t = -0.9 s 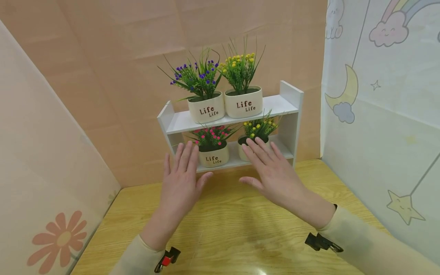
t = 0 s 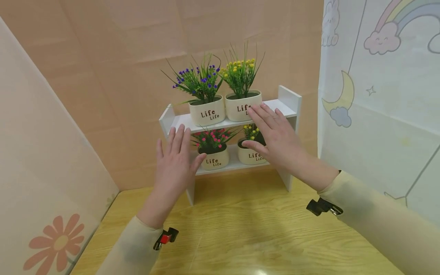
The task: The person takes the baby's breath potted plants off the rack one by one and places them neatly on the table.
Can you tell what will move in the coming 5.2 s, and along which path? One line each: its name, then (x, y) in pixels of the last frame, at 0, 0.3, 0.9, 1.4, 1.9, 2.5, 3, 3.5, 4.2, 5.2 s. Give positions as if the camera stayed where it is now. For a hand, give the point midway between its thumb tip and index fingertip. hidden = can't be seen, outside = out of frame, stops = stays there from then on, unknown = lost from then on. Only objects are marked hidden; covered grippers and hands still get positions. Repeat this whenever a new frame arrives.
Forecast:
yellow baby's breath in cream pot: (243, 95) (243, 95) (243, 95) (243, 95) (243, 95) (243, 95) (242, 95) (243, 95) (248, 92) (263, 108)
right hand: (250, 127) (255, 115) (257, 99) (259, 93) (257, 91) (255, 91) (254, 93) (252, 93) (256, 92) (272, 112)

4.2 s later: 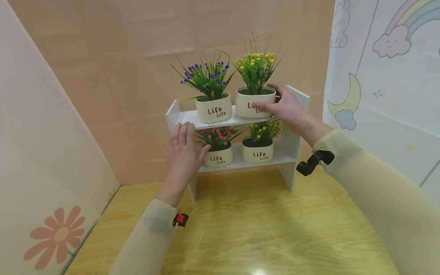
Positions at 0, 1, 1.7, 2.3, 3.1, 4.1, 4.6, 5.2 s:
yellow baby's breath in cream pot: (256, 90) (271, 107) (274, 135) (276, 157) (284, 180) (297, 189) (303, 190) (307, 192)
right hand: (264, 91) (280, 111) (286, 141) (288, 164) (294, 189) (307, 197) (312, 198) (318, 198)

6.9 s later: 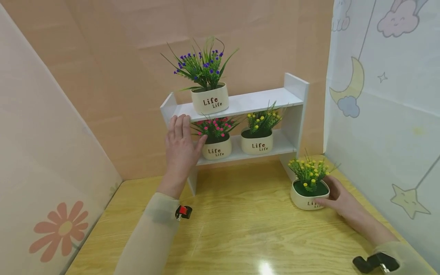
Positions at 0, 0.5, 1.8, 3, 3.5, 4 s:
right hand: (326, 187) (339, 166) (262, 103) (223, 85) (221, 86) (217, 88)

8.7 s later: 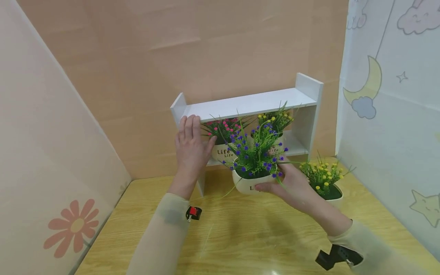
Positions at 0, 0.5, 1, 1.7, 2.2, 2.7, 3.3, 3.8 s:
purple baby's breath in cream pot: (254, 164) (262, 181) (270, 189) (277, 194) (278, 195) stops
right hand: (266, 169) (269, 187) (278, 195) (287, 198) (288, 199) (288, 202) (295, 193) (305, 157)

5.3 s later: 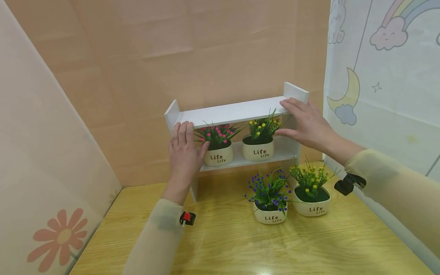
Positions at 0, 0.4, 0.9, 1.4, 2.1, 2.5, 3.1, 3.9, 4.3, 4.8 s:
left hand: (202, 133) (202, 133) (202, 132) (202, 136) (210, 164) (209, 163) (211, 151) (219, 144) (218, 147) (218, 153)

